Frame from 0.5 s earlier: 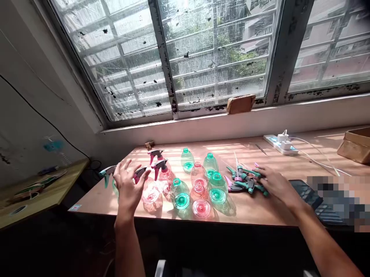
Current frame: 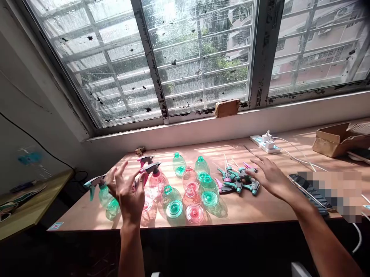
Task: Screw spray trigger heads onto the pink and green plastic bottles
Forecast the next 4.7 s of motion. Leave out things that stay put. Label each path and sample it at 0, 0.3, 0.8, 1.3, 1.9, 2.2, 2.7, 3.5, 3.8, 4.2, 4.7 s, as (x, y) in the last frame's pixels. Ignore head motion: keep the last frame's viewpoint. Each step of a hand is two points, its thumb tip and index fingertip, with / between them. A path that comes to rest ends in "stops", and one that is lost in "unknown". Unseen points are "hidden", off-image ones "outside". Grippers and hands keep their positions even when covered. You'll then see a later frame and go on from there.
pink plastic bottle: (157, 185) (146, 202) (221, 207) (214, 212) (208, 207) (194, 226) (155, 173) (170, 178) (173, 178) (173, 178) (168, 170)
pink and grey spray trigger head: (151, 169) (154, 177) (257, 194) (261, 182) (264, 184) (280, 235) (276, 157) (235, 183) (249, 206) stops
green plastic bottle: (172, 202) (172, 202) (172, 202) (172, 202) (172, 202) (172, 202) (172, 202) (172, 202) (172, 202) (172, 210) (174, 184)
pink plastic bottle: (194, 207) (194, 207) (194, 207) (194, 207) (194, 207) (194, 207) (194, 207) (194, 207) (194, 207) (193, 206) (190, 182)
pink plastic bottle: (190, 182) (190, 182) (190, 182) (190, 182) (190, 182) (190, 182) (190, 182) (190, 182) (190, 182) (190, 182) (184, 166)
green plastic bottle: (209, 192) (209, 192) (209, 192) (209, 192) (209, 192) (209, 192) (209, 192) (209, 192) (209, 193) (206, 190) (203, 171)
green plastic bottle: (202, 167) (202, 167) (202, 167) (202, 167) (202, 167) (202, 167) (202, 167) (202, 167) (202, 167) (202, 167) (197, 159)
left hand: (143, 173)/(144, 172) (143, 187)/(145, 181) (241, 240)/(227, 192) (220, 237)/(203, 193) (203, 248)/(189, 183) (161, 244)/(177, 199) (162, 184)/(144, 167) unknown
right hand: (247, 170)/(248, 161) (235, 184)/(232, 162) (242, 195)/(240, 191) (253, 185)/(248, 193) (252, 184)/(247, 181) (270, 232)/(261, 221) (267, 164)/(264, 157) (232, 199)/(224, 174) (207, 212)/(216, 176) (196, 213)/(213, 180) (190, 187)/(206, 164)

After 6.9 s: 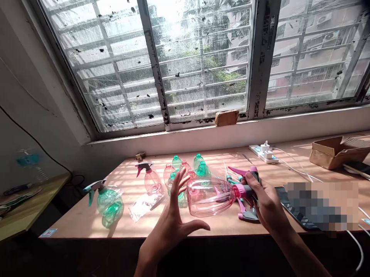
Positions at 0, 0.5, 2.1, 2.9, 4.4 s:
pink plastic bottle: (210, 196) (197, 202) (160, 195) stops
pink and grey spray trigger head: (246, 183) (243, 191) (244, 197) hidden hidden
pink plastic bottle: (153, 182) (153, 182) (153, 182) (120, 188) (199, 230)
pink and grey spray trigger head: (143, 168) (143, 168) (143, 168) (119, 177) (248, 210)
left hand: (205, 224)/(180, 174) (177, 194)/(181, 185) (166, 202)/(157, 189) (119, 183)/(120, 180) (205, 265)/(192, 205)
right hand: (246, 175)/(242, 187) (237, 199)/(231, 193) (246, 204)/(236, 185) (236, 202)/(228, 178) (246, 195)/(238, 211)

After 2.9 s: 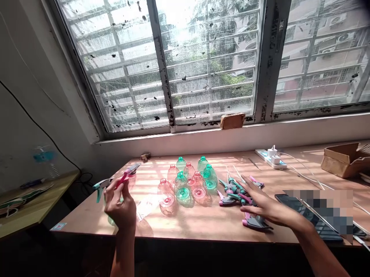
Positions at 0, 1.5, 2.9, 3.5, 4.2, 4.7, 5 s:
pink plastic bottle: (127, 185) (204, 229) (190, 215) (190, 208) (143, 179) (151, 184) (152, 187)
pink and grey spray trigger head: (127, 174) (254, 212) (244, 212) (252, 194) (250, 186) (249, 185) hidden
left hand: (127, 180)/(128, 177) (210, 264)/(197, 204) (165, 196)/(179, 212) (171, 193)/(181, 204) (148, 186)/(135, 184) (155, 196)/(150, 193) (151, 190)/(147, 185)
right hand: (240, 205)/(233, 180) (252, 197)/(244, 213) (256, 214)/(245, 207) (263, 199)/(246, 201) (259, 185)/(250, 182) (256, 183)/(249, 180) (249, 189)/(242, 184)

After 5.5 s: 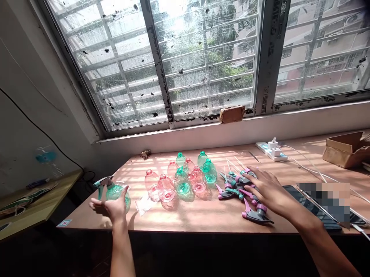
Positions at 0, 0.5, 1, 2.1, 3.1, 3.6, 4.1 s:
green plastic bottle: (117, 197) (126, 173) (194, 210) (219, 195) (110, 179) (135, 195) (142, 190)
teal and grey spray trigger head: (104, 183) (100, 150) (238, 195) (264, 187) (244, 176) (234, 178) hidden
left hand: (126, 185)/(101, 193) (138, 180)/(112, 167) (194, 222)/(184, 184) (205, 228)/(191, 181) (115, 181)/(105, 179) (142, 191)/(134, 186) (140, 185)/(128, 181)
right hand: (247, 184)/(241, 176) (243, 183)/(236, 174) (231, 185)/(226, 187) (254, 175)/(249, 185) (251, 178)/(241, 172) (231, 187)/(229, 174) (243, 193)/(241, 183)

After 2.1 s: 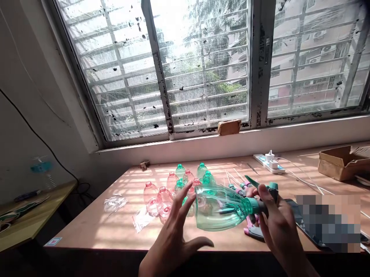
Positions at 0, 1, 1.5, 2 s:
green plastic bottle: (221, 208) (112, 191) (134, 208) (142, 203)
teal and grey spray trigger head: (264, 199) (244, 188) (235, 191) hidden
left hand: (208, 242)/(194, 193) (116, 193)/(105, 190) (141, 203)/(133, 198) (141, 197)/(128, 193)
right hand: (254, 187)/(249, 198) (251, 191)/(241, 184) (232, 200)/(230, 186) (245, 206)/(242, 195)

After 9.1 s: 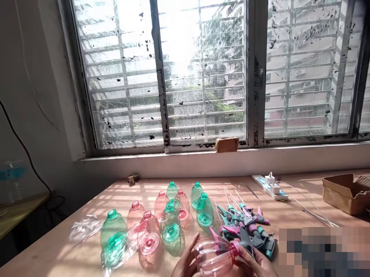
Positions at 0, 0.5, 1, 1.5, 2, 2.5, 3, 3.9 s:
pink plastic bottle: (215, 256) (218, 259) (220, 263) (214, 259) (217, 261) (218, 259) (212, 259) (216, 265)

